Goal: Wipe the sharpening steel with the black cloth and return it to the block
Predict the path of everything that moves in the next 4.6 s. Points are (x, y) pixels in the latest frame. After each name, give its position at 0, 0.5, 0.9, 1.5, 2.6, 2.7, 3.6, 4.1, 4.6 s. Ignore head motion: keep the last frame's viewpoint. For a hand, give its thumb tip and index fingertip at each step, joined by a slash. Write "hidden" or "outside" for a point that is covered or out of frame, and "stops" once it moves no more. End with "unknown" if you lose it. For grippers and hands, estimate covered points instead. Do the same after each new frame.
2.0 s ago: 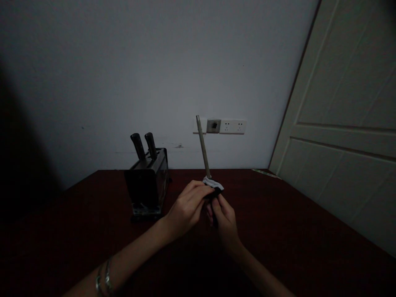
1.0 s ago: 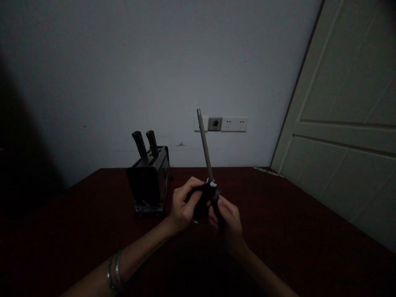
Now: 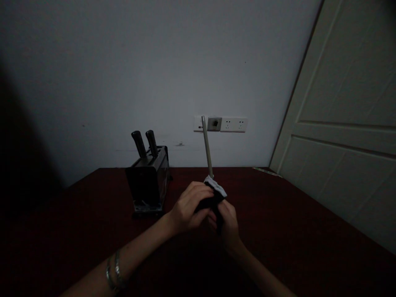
black cloth with white edging: (212, 195) (201, 197) (192, 181) (204, 190) (205, 190) (204, 192) (198, 186) (207, 190) (202, 191)
left hand: (208, 206)/(216, 197) (198, 187)/(201, 187) (186, 174)/(186, 172) (203, 191)/(207, 189) (203, 194)/(210, 190) (202, 193)/(207, 190) (194, 180)/(195, 179) (207, 201)/(213, 193) (202, 196)/(207, 193)
right hand: (217, 199)/(212, 206) (217, 197)/(209, 206) (205, 198)/(207, 203) (207, 198)/(211, 201) stops

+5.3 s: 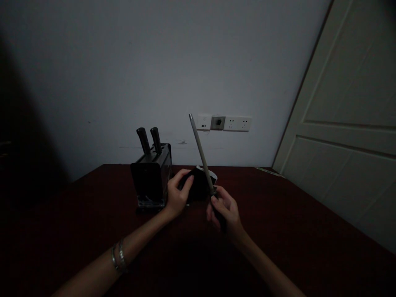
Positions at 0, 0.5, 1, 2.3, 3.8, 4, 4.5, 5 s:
black cloth with white edging: (200, 185) (206, 187) (203, 194) (205, 189) (201, 181) (208, 186) (204, 190) (203, 184)
left hand: (193, 177)/(194, 177) (205, 192)/(208, 189) (201, 184)/(202, 187) (203, 182)/(205, 182) (198, 182)/(202, 178) (203, 190)/(208, 186) (201, 186)/(204, 187) (196, 181)/(198, 179)
right hand: (212, 196)/(209, 194) (212, 196)/(213, 199) (218, 193)/(217, 199) (211, 193)/(212, 197) (212, 192)/(206, 197) (214, 193)/(211, 204) (217, 194)/(208, 202) (212, 195)/(211, 200)

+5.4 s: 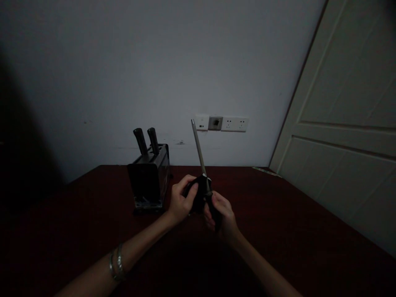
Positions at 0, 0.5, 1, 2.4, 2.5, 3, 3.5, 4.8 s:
black-handled sharpening steel: (204, 171) (206, 171) (212, 170) (207, 170) (206, 170) (202, 167) (196, 159) (238, 74)
black cloth with white edging: (200, 193) (196, 188) (203, 213) (204, 220) stops
left hand: (197, 184)/(199, 186) (192, 179)/(195, 178) (208, 219)/(214, 220) (209, 217)/(207, 209) (212, 219)/(208, 209) (213, 218)/(214, 208) (204, 213)/(206, 204) (168, 231)/(173, 223)
right hand: (212, 195)/(210, 204) (214, 194)/(207, 201) (217, 191)/(211, 196) (210, 189)/(206, 193) (210, 190)/(205, 194) (207, 189)/(197, 189) (221, 203)/(208, 190) (238, 55)/(237, 54)

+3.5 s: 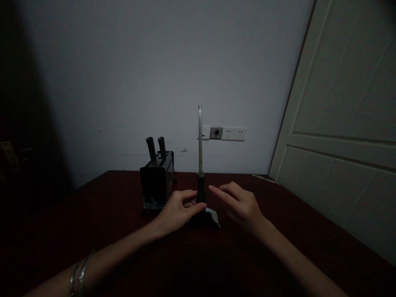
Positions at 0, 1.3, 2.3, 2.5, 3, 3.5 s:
black-handled sharpening steel: (200, 163) (232, 99) (166, 90) (162, 101) (157, 117) (156, 120)
left hand: (207, 205)/(208, 200) (175, 227)/(179, 222) (164, 245)/(171, 229) stops
right hand: (221, 198)/(211, 186) (231, 88)/(230, 86) (164, 71)/(165, 75) (158, 83)/(159, 84) (153, 99)/(154, 99) (152, 104)/(152, 104)

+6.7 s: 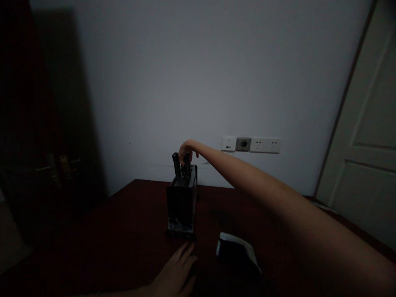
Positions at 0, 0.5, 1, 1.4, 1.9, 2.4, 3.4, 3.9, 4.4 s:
black cloth with white edging: (238, 252) (238, 252) (238, 252) (238, 252) (238, 252) (231, 250) (231, 251) (235, 242) (297, 287)
left hand: (191, 281)/(200, 260) (191, 280)/(200, 260) (191, 280)/(200, 260) (191, 279)/(200, 261) (189, 277)/(199, 260) (212, 259)/(220, 259) (226, 248)/(230, 244) (230, 246)/(225, 234) (262, 275)/(258, 267)

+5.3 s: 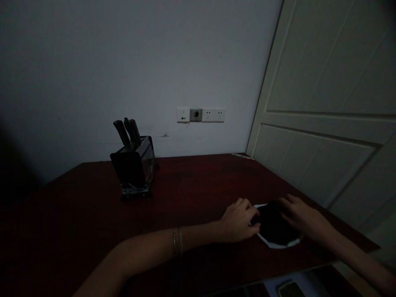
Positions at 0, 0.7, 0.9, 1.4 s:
black cloth with white edging: (276, 225) (269, 221) stops
left hand: (262, 228)/(259, 217) (266, 235)/(270, 217) (235, 204)/(241, 193) (139, 165)/(147, 158)
right hand: (279, 211)/(272, 203) (273, 203)/(266, 197) (243, 184)/(241, 183) (169, 174)/(168, 173)

